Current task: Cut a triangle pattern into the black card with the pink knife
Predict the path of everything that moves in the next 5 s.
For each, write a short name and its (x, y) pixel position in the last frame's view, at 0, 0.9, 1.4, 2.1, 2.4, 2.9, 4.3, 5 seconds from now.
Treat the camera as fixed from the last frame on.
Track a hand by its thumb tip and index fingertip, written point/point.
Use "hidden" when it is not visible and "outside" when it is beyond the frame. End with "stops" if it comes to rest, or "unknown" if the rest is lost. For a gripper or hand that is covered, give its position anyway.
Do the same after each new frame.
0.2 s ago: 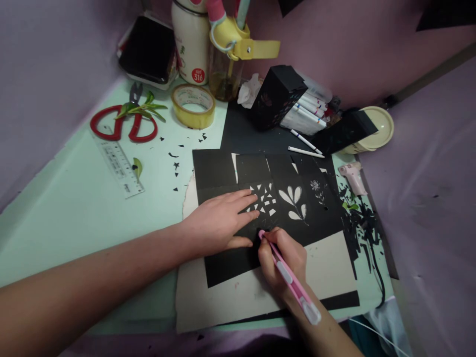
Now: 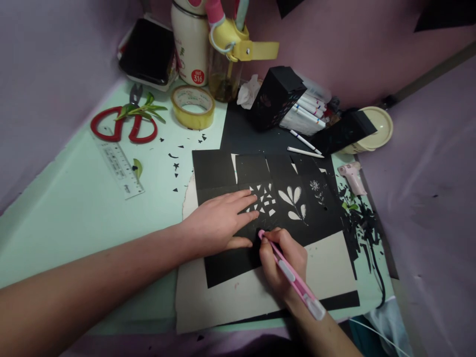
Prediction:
pink craft knife: (291, 274) (283, 275) (289, 273) (285, 276) (282, 275) (283, 274) (292, 219) (294, 219)
right hand: (266, 239)/(263, 246) (264, 239)/(262, 248) (267, 237)/(264, 241) (263, 238)/(261, 248) (262, 238)/(260, 245) (261, 238)/(260, 246) (261, 224)/(264, 225) (264, 220)/(265, 222)

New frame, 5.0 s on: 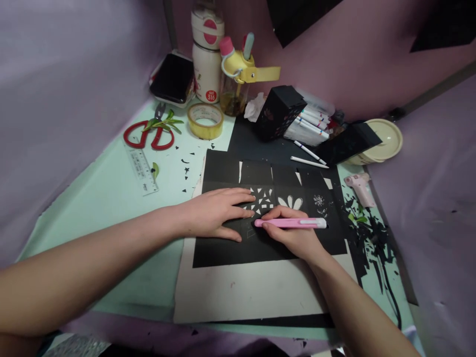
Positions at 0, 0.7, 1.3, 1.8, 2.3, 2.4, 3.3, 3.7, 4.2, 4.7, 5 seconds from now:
pink craft knife: (291, 223) (289, 227) (294, 230) (294, 230) (290, 236) (290, 241) (290, 240) (294, 239) (288, 243) (275, 266) (276, 272)
right hand: (262, 223)/(263, 224) (262, 230)/(259, 229) (264, 224)/(264, 226) (266, 220)/(263, 224) (263, 226)/(263, 232) (262, 229)/(263, 236) (264, 227)/(265, 237) (266, 227)/(267, 235) (261, 229)/(260, 234) (256, 237)/(252, 248) (256, 241)/(253, 251)

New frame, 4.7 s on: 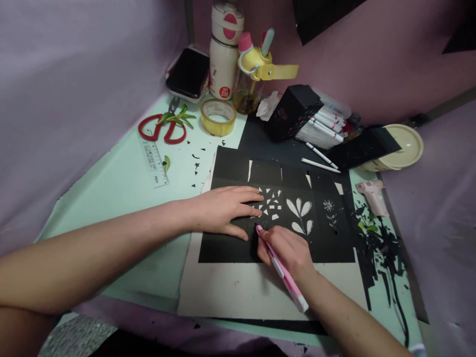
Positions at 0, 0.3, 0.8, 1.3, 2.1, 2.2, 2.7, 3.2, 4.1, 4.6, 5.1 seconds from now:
pink craft knife: (281, 268) (282, 274) (277, 271) (295, 262) (294, 254) (293, 255) (298, 251) (297, 253) (310, 249) (299, 247) (346, 234)
left hand: (246, 239)/(261, 215) (247, 239)/(260, 215) (246, 238)/(260, 214) (247, 238)/(261, 214) (249, 234)/(261, 213) (248, 235)/(259, 213) (256, 225)/(253, 223) (257, 220)/(251, 220) (253, 192)/(253, 195) (261, 225)/(261, 225) (262, 224)/(264, 215)
right hand: (263, 237)/(258, 247) (262, 240)/(259, 251) (261, 241)/(259, 250) (269, 236)/(268, 242) (267, 234)/(266, 236) (266, 235)/(265, 239) (271, 231)/(271, 237) (269, 233)/(269, 239) (284, 226)/(283, 225) (270, 238)/(275, 224) (333, 214)/(335, 210)

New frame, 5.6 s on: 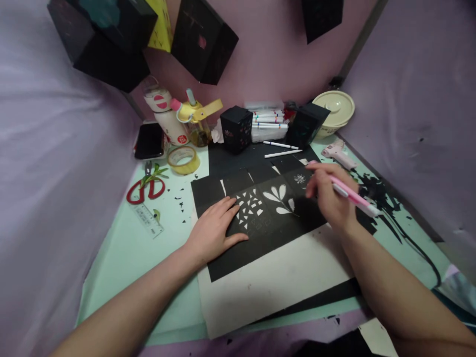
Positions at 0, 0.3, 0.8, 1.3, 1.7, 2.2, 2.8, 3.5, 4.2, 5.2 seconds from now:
pink craft knife: (353, 195) (292, 206) (287, 211) (284, 215) (284, 214) (283, 212) (285, 209) (284, 212) stops
left hand: (248, 238)/(240, 206) (247, 237)/(243, 209) (249, 239)/(250, 228) stops
right hand: (316, 170)/(305, 166) (268, 207)/(262, 207) (266, 218)/(263, 219) (265, 224)/(260, 223) stops

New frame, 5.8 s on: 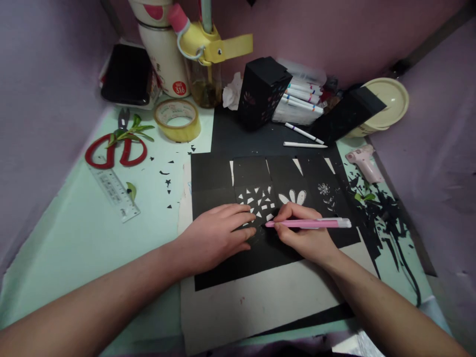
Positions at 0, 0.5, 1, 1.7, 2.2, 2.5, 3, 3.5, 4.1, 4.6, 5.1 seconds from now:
pink craft knife: (308, 223) (312, 232) (310, 237) (302, 238) (296, 261) (298, 262) (301, 266) (292, 266) (295, 273) (290, 267) (295, 266)
right hand: (276, 223)/(280, 228) (277, 227)/(283, 234) (274, 223)/(280, 232) (270, 227)/(274, 233) (267, 234)/(267, 241) (268, 232)/(270, 246) (270, 236)/(274, 252) (266, 237)/(267, 250) (266, 241)/(278, 259) (265, 238)/(270, 254) (266, 237)/(270, 250)

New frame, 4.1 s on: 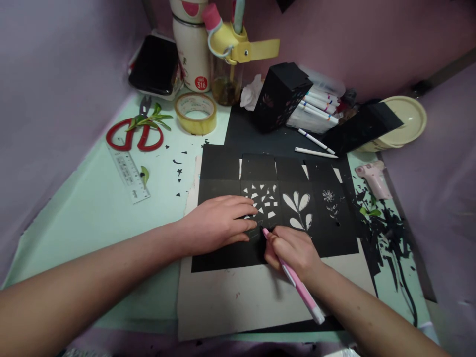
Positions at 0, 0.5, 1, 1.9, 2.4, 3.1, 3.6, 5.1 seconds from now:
pink craft knife: (293, 275) (289, 268) (294, 268) (299, 267) (311, 237) (306, 228) (300, 217) (302, 210)
right hand: (268, 240)/(277, 259) (267, 237)/(270, 253) (268, 236)/(271, 249) (271, 234)/(274, 249) (281, 226)/(279, 220) (275, 229)/(272, 227) (273, 229)/(270, 227) (275, 223)/(276, 222)

